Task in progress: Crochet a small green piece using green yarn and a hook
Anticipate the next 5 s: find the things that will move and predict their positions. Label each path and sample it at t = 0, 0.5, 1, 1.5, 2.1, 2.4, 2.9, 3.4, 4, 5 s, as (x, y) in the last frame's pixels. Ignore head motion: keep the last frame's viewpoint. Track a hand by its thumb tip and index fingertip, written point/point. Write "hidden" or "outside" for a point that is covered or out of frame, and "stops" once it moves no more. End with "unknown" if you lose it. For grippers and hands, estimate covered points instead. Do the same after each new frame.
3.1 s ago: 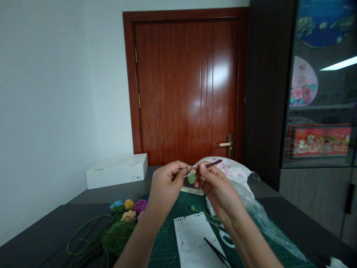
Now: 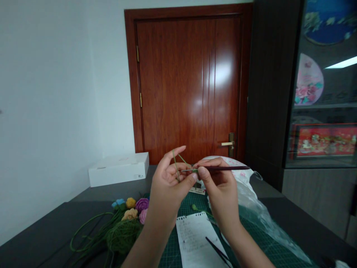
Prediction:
dark-handled crochet hook: (215, 168) (209, 166) (217, 170) (211, 167) (221, 175) (225, 166) (219, 167) (230, 160) (237, 194) (215, 166)
small green crochet piece with working yarn: (196, 172) (197, 172) (199, 174) (200, 175) (204, 183) (203, 187) (199, 178) stops
left hand: (199, 172)/(183, 148) (201, 174)/(184, 146) (201, 174)/(183, 143) (203, 179)/(182, 144) (207, 184)/(190, 145) (206, 187)/(195, 146) (203, 178)/(191, 147) (201, 175)/(193, 154) (201, 172)/(186, 150) (200, 175)/(192, 148)
right hand: (199, 166)/(202, 168) (201, 166)/(201, 168) (204, 169)/(207, 171) (207, 164)/(204, 168) (214, 173)/(211, 176) (228, 162)/(222, 169) (204, 168)/(207, 170) (222, 161)/(221, 163) (208, 178)/(208, 181) (207, 163)/(209, 170)

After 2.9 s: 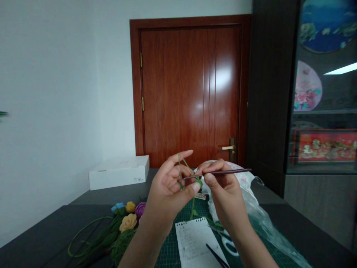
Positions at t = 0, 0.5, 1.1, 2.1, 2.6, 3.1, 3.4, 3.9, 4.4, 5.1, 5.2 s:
dark-handled crochet hook: (219, 173) (229, 167) (236, 200) (215, 172) (214, 171) (217, 171) (220, 173) (218, 174) (221, 172) (216, 222) (213, 231)
small green crochet piece with working yarn: (199, 183) (198, 182) (200, 179) (199, 180) (202, 184) (199, 181) (200, 183) (202, 185) (199, 182) (197, 228) (195, 238)
left hand: (203, 184)/(191, 152) (201, 180)/(194, 159) (201, 178)/(186, 155) (200, 181)/(192, 153) (204, 184)/(196, 155) (201, 183)/(192, 152) (201, 183)/(193, 152) (203, 186)/(199, 156) (201, 183)/(196, 154) (203, 227)/(196, 201) (201, 240)/(195, 212)
right hand: (204, 173)/(207, 175) (222, 167)/(220, 169) (208, 183)/(207, 187) (207, 169)/(209, 175) (206, 168)/(195, 159) (204, 169)/(197, 160) (205, 171)/(198, 165) (208, 167)/(207, 175) (206, 165)/(201, 174) (200, 219)/(205, 224) (198, 231)/(202, 236)

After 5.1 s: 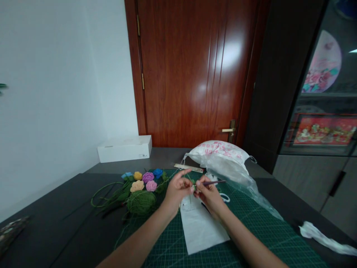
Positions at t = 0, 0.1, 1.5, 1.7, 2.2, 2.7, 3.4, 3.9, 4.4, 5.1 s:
dark-handled crochet hook: (210, 183) (207, 190) (203, 187) (204, 187) (208, 189) (210, 212) (213, 181) (208, 182) (206, 182) (204, 185)
small green crochet piece with working yarn: (194, 188) (192, 194) (187, 186) (189, 186) (193, 190) (196, 192) (196, 193) (193, 188) stops
left hand: (199, 186)/(194, 169) (197, 195)/(193, 177) (189, 188)/(187, 171) (190, 188)/(188, 172) (195, 190)/(191, 173) (198, 193)/(191, 175) (197, 192)/(195, 176) (195, 190)/(193, 175) (194, 188)/(192, 175) (195, 190)/(193, 178)
right hand: (197, 180)/(201, 185) (195, 189)/(198, 194) (197, 185)/(195, 188) (198, 186)/(195, 188) (196, 189)/(199, 191) (199, 196)/(197, 196) (212, 180)/(210, 185) (198, 183)/(198, 185) (200, 182)/(200, 185) (195, 186)/(197, 187)

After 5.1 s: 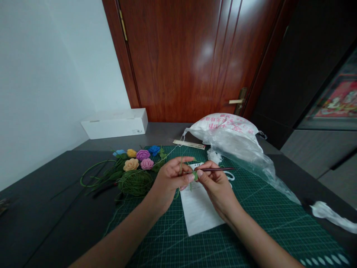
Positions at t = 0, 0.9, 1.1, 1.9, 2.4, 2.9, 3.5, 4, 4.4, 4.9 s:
dark-handled crochet hook: (209, 170) (213, 169) (212, 169) (215, 167) (218, 168) (227, 188) (221, 198) (225, 169) (210, 170) (229, 192)
small green crochet piece with working yarn: (195, 176) (191, 170) (191, 172) (194, 177) (193, 180) (191, 180) (193, 179) (193, 183) (194, 185) (189, 179)
left hand: (197, 177)/(194, 160) (192, 171)/(189, 155) (193, 172)/(190, 156) (197, 177)/(190, 161) (195, 180)/(189, 166) (193, 181)/(187, 167) (194, 181)/(184, 163) (196, 183)/(189, 161) (195, 185)/(190, 165) (191, 178)/(182, 159)
right hand: (197, 171)/(199, 171) (197, 169)/(196, 168) (197, 169)/(196, 168) (208, 167)/(204, 169) (213, 167)/(211, 169) (207, 185)/(204, 184) (200, 183)/(206, 189) (215, 170)/(210, 176) (205, 166)/(205, 177) (205, 184)/(203, 184)

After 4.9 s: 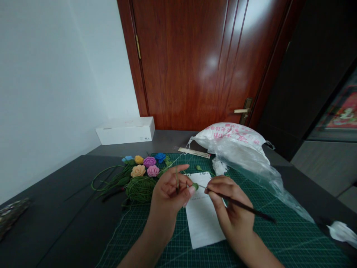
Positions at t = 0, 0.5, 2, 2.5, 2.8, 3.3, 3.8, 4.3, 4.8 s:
dark-handled crochet hook: (233, 201) (227, 211) (228, 184) (230, 190) (229, 189) (223, 187) (214, 184) stops
small green crochet piece with working yarn: (195, 186) (194, 185) (197, 190) (196, 191) (196, 194) (199, 190) stops
left hand: (196, 186)/(188, 167) (196, 186)/(188, 164) (198, 190)/(194, 169) (197, 189)/(193, 175) (198, 191)/(197, 177) (200, 191)/(196, 176) stops
right hand: (210, 192)/(208, 192) (207, 198)/(204, 201) (219, 180)/(213, 186) (217, 186)/(211, 190) (218, 185)/(211, 191) (208, 186)/(209, 187) (207, 184)/(206, 186) (209, 181)/(209, 187) (210, 181)/(210, 187)

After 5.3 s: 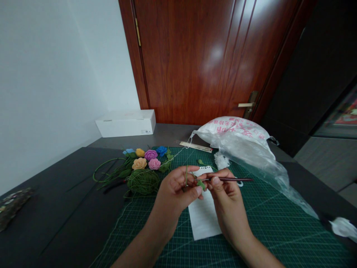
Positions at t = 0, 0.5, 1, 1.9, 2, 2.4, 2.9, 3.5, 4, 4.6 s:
dark-handled crochet hook: (222, 179) (219, 177) (218, 177) (218, 177) (219, 176) (218, 176) (221, 179) (221, 183) (221, 178) (213, 171)
small green crochet piece with working yarn: (202, 185) (204, 184) (204, 185) (204, 185) (204, 185) (203, 184) (201, 185) (198, 182) (199, 180) (194, 172)
left hand: (205, 188)/(200, 171) (206, 187)/(200, 169) (206, 187)/(201, 170) (204, 188)/(199, 170) (205, 189)/(200, 170) (205, 189)/(199, 169) (204, 187)/(198, 170) (201, 185)/(197, 168) (202, 184)/(198, 164) (196, 177)/(192, 156)
right hand: (213, 177)/(213, 180) (216, 174)/(214, 182) (215, 173)/(214, 182) (215, 174)/(213, 182) (215, 174)/(213, 182) (215, 174)/(214, 183) (208, 177)/(208, 181) (201, 182)/(205, 180) (202, 178)/(206, 176) (196, 173)/(201, 170)

